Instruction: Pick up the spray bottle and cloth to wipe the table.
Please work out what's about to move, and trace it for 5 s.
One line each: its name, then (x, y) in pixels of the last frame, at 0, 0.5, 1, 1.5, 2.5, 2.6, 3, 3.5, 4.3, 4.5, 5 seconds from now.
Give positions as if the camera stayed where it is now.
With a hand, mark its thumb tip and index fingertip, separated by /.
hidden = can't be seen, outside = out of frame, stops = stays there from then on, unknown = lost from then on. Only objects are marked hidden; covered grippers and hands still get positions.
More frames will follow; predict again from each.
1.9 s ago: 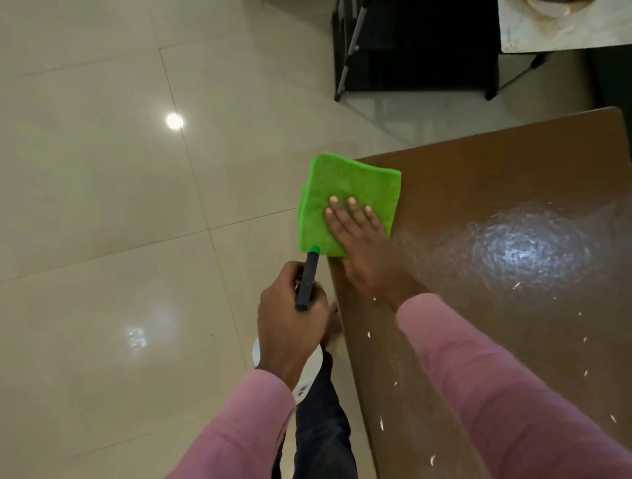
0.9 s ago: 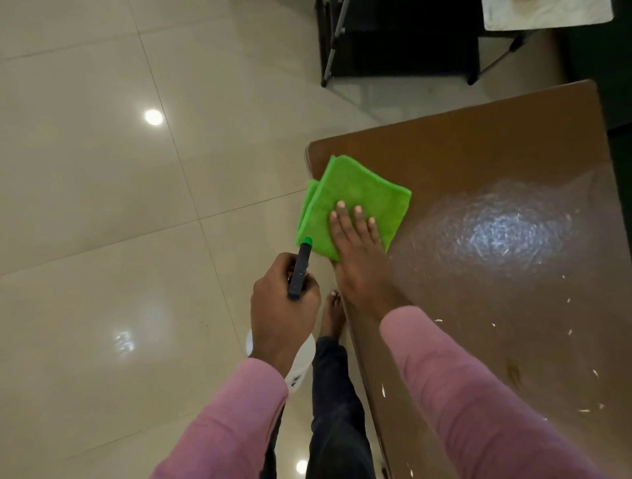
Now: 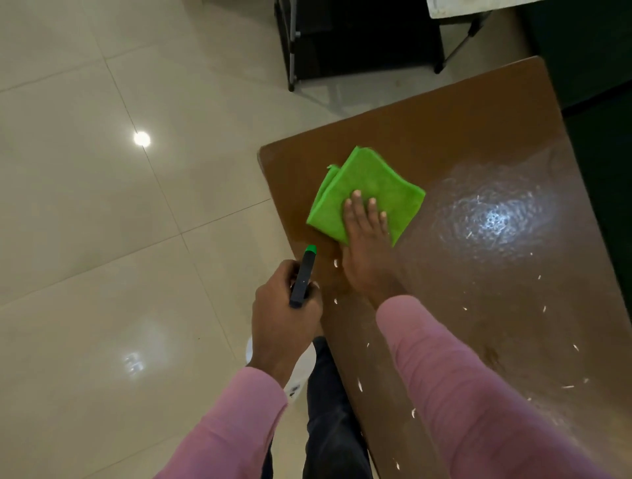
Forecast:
green cloth: (365, 195) (432, 175) (564, 224) (540, 270) (567, 276) (590, 272) (550, 202) (518, 201) (510, 164) (425, 215) (373, 243)
white spray bottle with black and green nozzle: (298, 294) (347, 308) (400, 300) (465, 247) (546, 239) (517, 246) (476, 273) (477, 271) (434, 302) (402, 327) (336, 339)
left hand: (311, 282)/(312, 277) (366, 294)/(363, 287) (410, 292)/(414, 290) (477, 246)/(470, 251) (561, 239)/(551, 238) (536, 243)/(532, 239) (493, 259)/(491, 247) (497, 253)/(491, 240) (451, 284)/(448, 269) (420, 304)/(421, 300) (354, 319)/(359, 314)
right hand: (347, 242)/(351, 197) (448, 188)/(455, 172) (515, 247)/(533, 220) (505, 299)/(528, 270) (528, 279)/(559, 273) (558, 261)/(589, 264) (529, 239)/(544, 200) (508, 236)/(507, 197) (473, 197)/(494, 162) (422, 258)/(414, 215) (365, 294)/(359, 247)

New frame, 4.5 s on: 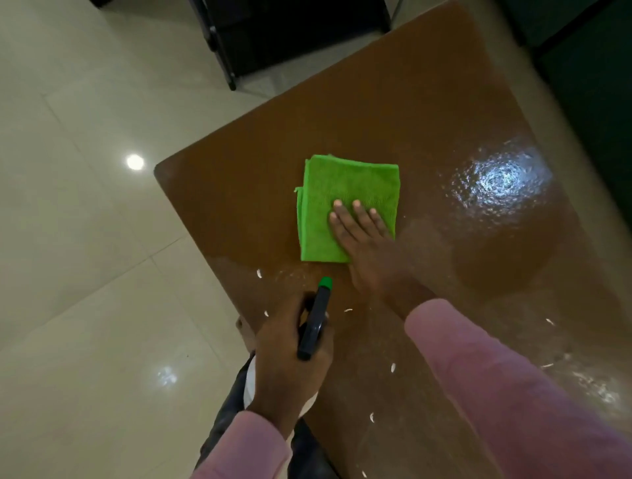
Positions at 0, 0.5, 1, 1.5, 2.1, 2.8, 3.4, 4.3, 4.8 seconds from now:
green cloth: (348, 205) (297, 246) (269, 228) (303, 281) (292, 284) (315, 301) (364, 336) (338, 412) (326, 390)
white spray bottle with black and green nozzle: (308, 343) (235, 367) (177, 377) (157, 322) (228, 220) (347, 230) (339, 262) (334, 356) (367, 377)
left hand: (329, 312)/(329, 308) (255, 341)/(259, 335) (200, 345)/(201, 344) (190, 295)/(188, 303) (266, 210)/(263, 217) (369, 245)/(358, 242) (361, 281)/(354, 274) (355, 379)/(351, 370) (379, 391)/(366, 389)
right hand: (354, 253)/(334, 208) (299, 301)/(282, 253) (253, 277)/(255, 231) (254, 306)/(290, 275) (239, 316)/(275, 279) (260, 297)/(304, 285) (312, 332)/(360, 327) (288, 425)/(331, 404) (281, 410)/(318, 379)

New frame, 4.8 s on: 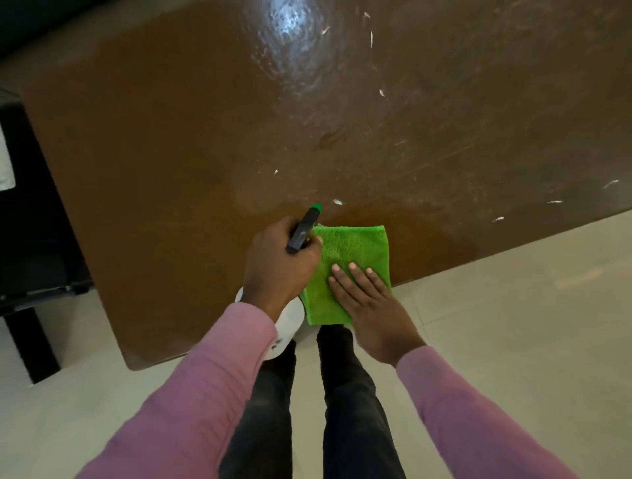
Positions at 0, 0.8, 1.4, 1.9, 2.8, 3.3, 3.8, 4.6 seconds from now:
green cloth: (347, 270) (312, 220) (308, 169) (240, 163) (268, 56) outside outside outside
white spray bottle with black and green nozzle: (296, 243) (223, 231) (172, 212) (153, 211) (140, 180) (179, 122) (164, 118) (219, 133)
left hand: (315, 233)/(307, 246) (240, 211)/(237, 217) (191, 191)/(190, 194) (157, 182)/(172, 185) (160, 156)/(156, 159) (189, 101)/(188, 107) (179, 97)/(176, 99) (235, 106)/(235, 112)
right hand: (352, 315)/(332, 276) (325, 265)/(301, 221) (314, 217)/(301, 169) (253, 204)/(231, 162) (251, 113)/(260, 66) (294, 31)/outside (284, 21)/outside (322, 25)/outside

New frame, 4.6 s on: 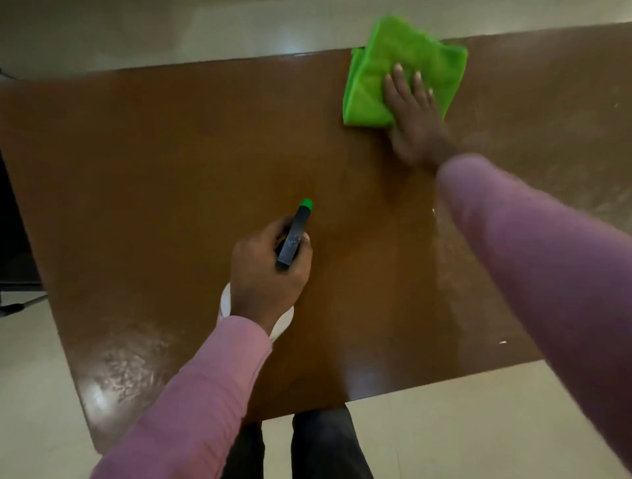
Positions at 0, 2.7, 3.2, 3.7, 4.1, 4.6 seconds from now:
green cloth: (403, 75) hidden hidden (459, 330) (439, 332) (432, 330)
white spray bottle with black and green nozzle: (285, 258) (550, 401) (572, 388) (586, 338) (533, 290) (537, 207)
left hand: (308, 231)/(308, 239) (563, 408)/(548, 407) (583, 390)/(571, 404) (602, 340)/(588, 353) (545, 285)/(531, 308) (546, 199)/(543, 225)

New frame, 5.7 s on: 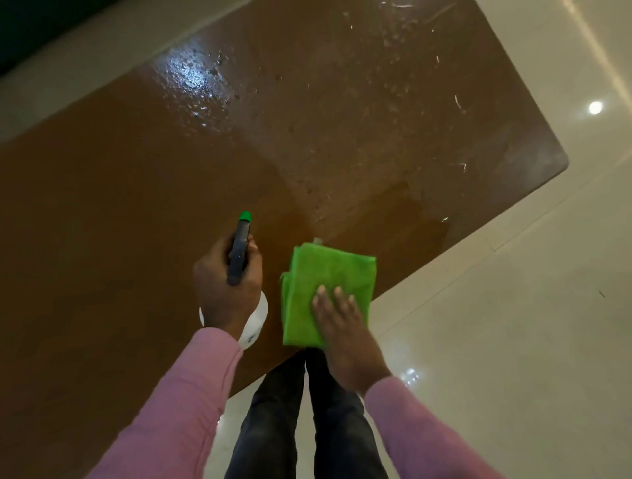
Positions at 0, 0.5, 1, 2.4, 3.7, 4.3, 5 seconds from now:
green cloth: (329, 293) (367, 239) (381, 178) (296, 118) outside (348, 123) (441, 240)
white spray bottle with black and green nozzle: (236, 270) (239, 275) (236, 274) (196, 167) (174, 166) (230, 160) (293, 153)
left hand: (251, 241)/(254, 247) (257, 246)/(259, 247) (250, 244)/(254, 239) (201, 135)/(203, 139) (177, 126)/(178, 136) (236, 126)/(239, 133) (300, 120)/(295, 128)
right hand: (327, 340)/(317, 296) (350, 286)/(355, 243) (355, 210)/(372, 176) (304, 165)/(289, 124) (278, 34)/outside (365, 167)/(338, 131) (469, 280)/(431, 250)

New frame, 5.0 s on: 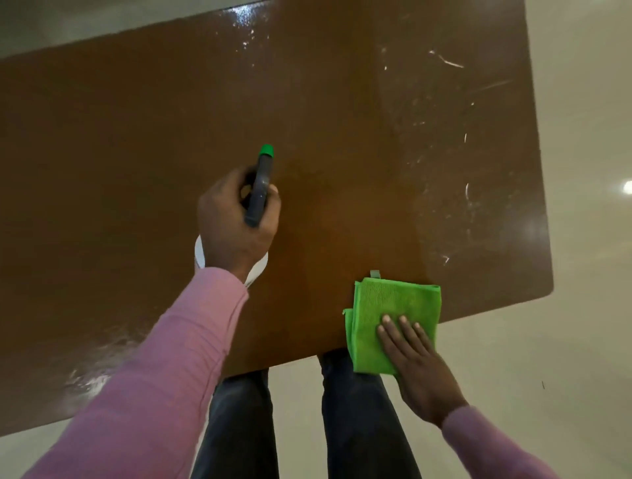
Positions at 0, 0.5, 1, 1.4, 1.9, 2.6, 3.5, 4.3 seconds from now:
green cloth: (394, 322) (340, 1) (391, 277) (392, 280) (388, 272) (382, 277) (520, 265) (402, 269)
white spray bottle with black and green nozzle: (255, 211) (232, 197) (243, 194) (393, 255) (464, 275) (432, 126) (376, 231) (371, 213)
left hand: (273, 181)/(269, 182) (248, 167)/(248, 178) (268, 170)/(265, 182) (415, 253)/(408, 250) (483, 272)/(465, 273) (453, 125)/(437, 141) (411, 202)/(414, 176) (401, 178)/(394, 159)
right hand: (403, 374)/(380, 329) (334, 44)/outside (390, 320)/(378, 278) (367, 318)/(374, 276) (355, 309)/(364, 275) (352, 317)/(369, 274) (468, 291)/(502, 260) (384, 309)/(392, 265)

